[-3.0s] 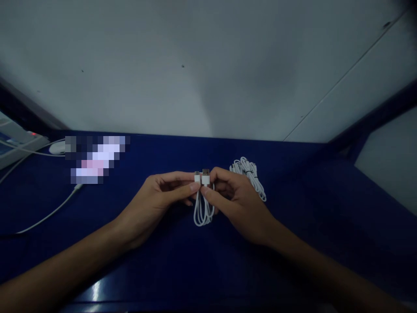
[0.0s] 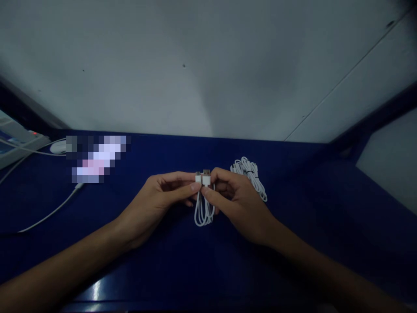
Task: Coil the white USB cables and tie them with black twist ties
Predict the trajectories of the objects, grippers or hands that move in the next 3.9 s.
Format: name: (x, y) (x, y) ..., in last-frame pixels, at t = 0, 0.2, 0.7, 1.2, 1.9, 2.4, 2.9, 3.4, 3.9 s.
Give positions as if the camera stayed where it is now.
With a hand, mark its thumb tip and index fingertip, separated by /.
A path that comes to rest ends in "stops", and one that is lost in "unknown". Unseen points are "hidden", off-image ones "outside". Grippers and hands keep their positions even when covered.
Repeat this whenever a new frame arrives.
left hand: (201, 187)/(207, 178) (201, 187)/(207, 177) (201, 189)/(208, 178) (201, 189)/(207, 178) (202, 188)/(207, 176) (201, 189)/(207, 177) (200, 189)/(208, 177) (201, 186)/(208, 180) (201, 187)/(199, 188)

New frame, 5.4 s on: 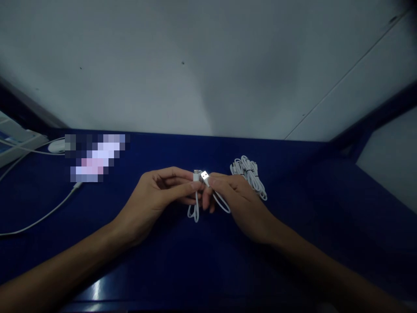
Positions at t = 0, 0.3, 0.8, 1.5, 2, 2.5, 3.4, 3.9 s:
left hand: (202, 184)/(201, 181) (202, 186)/(203, 181) (198, 184)/(199, 183) (199, 183)/(202, 184) (202, 184)/(200, 185) (201, 186)/(200, 187) (201, 186)/(197, 189) (201, 183)/(201, 183)
right hand: (207, 178)/(207, 213) (203, 191)/(202, 219) (204, 180)/(200, 211) (202, 180)/(203, 209) (206, 179)/(210, 206) stops

